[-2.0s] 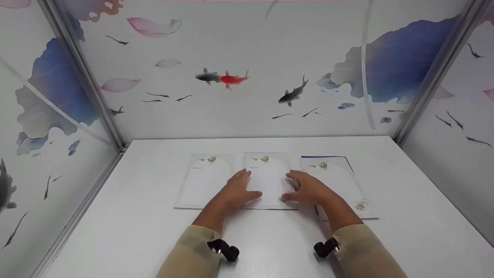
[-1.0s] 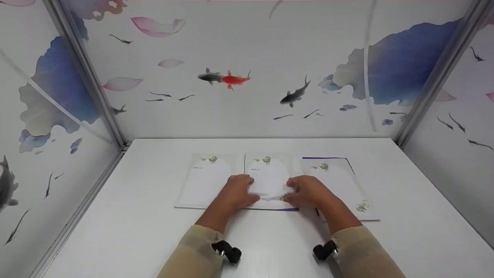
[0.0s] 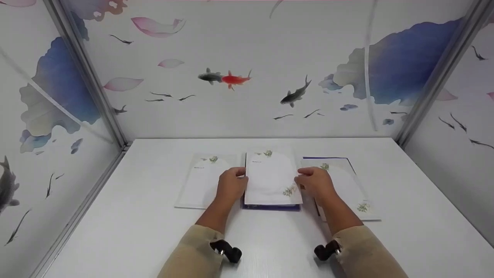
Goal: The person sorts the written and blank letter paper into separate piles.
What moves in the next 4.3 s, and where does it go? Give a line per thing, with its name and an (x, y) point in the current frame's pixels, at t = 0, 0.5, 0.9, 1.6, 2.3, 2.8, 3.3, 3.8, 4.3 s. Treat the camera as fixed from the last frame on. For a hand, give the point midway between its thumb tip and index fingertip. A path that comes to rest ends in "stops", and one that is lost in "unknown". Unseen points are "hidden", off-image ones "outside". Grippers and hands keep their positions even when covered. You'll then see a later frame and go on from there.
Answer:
written cream floral letter paper: (272, 176) (266, 171) (246, 171) (209, 178) (201, 182) stops
left hand: (250, 174) (243, 171) (223, 170) (188, 176) (190, 170) (215, 165) (249, 165) (250, 172) (264, 184)
right hand: (299, 175) (294, 174) (274, 172) (236, 180) (239, 180) (273, 171) (301, 168) (298, 174) (287, 188)

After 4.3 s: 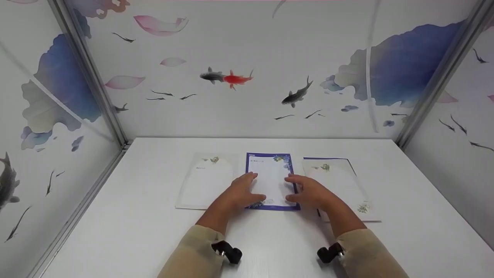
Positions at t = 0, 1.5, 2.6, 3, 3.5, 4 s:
blue-bordered letter paper: (271, 181) (274, 183) (250, 175) (232, 175) (208, 177) (208, 181)
left hand: (265, 184) (258, 179) (229, 169) (211, 169) (187, 171) (185, 176)
right hand: (287, 188) (296, 181) (280, 174) (262, 175) (237, 177) (238, 180)

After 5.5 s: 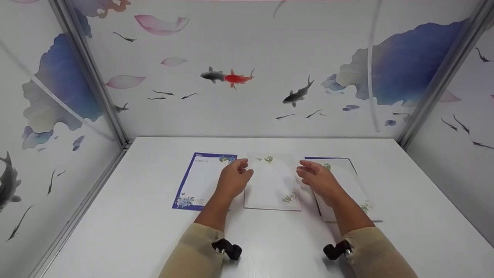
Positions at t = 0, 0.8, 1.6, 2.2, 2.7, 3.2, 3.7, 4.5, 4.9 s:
blank cream floral letter paper: (272, 181) (272, 181) (271, 181) (272, 182) (273, 180) (275, 178) (286, 175) (338, 182) (339, 187)
left hand: (254, 165) (261, 179) (267, 193) (262, 188) (258, 178) (253, 177) (263, 175) (316, 183) (318, 192)
right hand: (301, 167) (292, 180) (287, 196) (290, 191) (297, 179) (302, 179) (314, 173) (364, 180) (368, 183)

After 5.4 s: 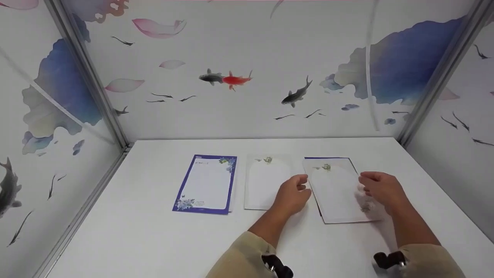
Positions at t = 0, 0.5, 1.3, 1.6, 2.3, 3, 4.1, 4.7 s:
left hand: (312, 182) (284, 169) (252, 166) (254, 173) (268, 192) (264, 189) (251, 175) (252, 182)
right hand: (362, 176) (329, 166) (299, 165) (296, 173) (286, 194) (289, 190) (300, 177) (300, 185)

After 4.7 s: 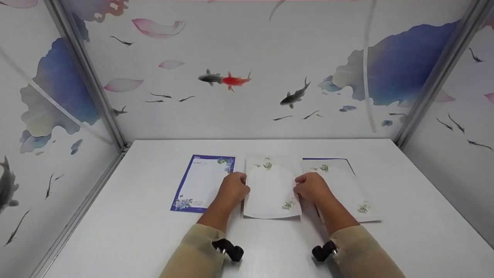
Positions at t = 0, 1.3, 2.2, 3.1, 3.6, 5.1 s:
blank cream floral letter paper: (271, 187) (340, 192) stops
written cream floral letter paper: (269, 158) (269, 158) (269, 158) (269, 158) (269, 158) (270, 185)
left hand: (250, 182) (316, 192) (313, 188) (246, 168) (249, 173) (260, 190)
right hand: (298, 186) (366, 185) (360, 177) (304, 165) (298, 174) (291, 193)

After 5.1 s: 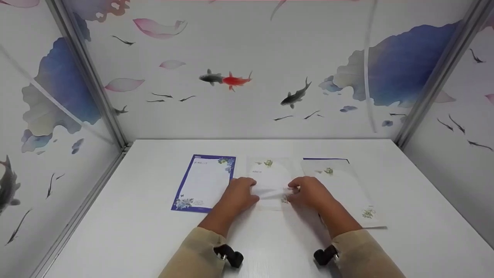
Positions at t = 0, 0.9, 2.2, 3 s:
written cream floral letter paper: (271, 185) (269, 178) (209, 181) (208, 184)
left hand: (260, 190) (248, 178) (190, 178) (191, 170)
right hand: (291, 193) (297, 180) (237, 184) (245, 177)

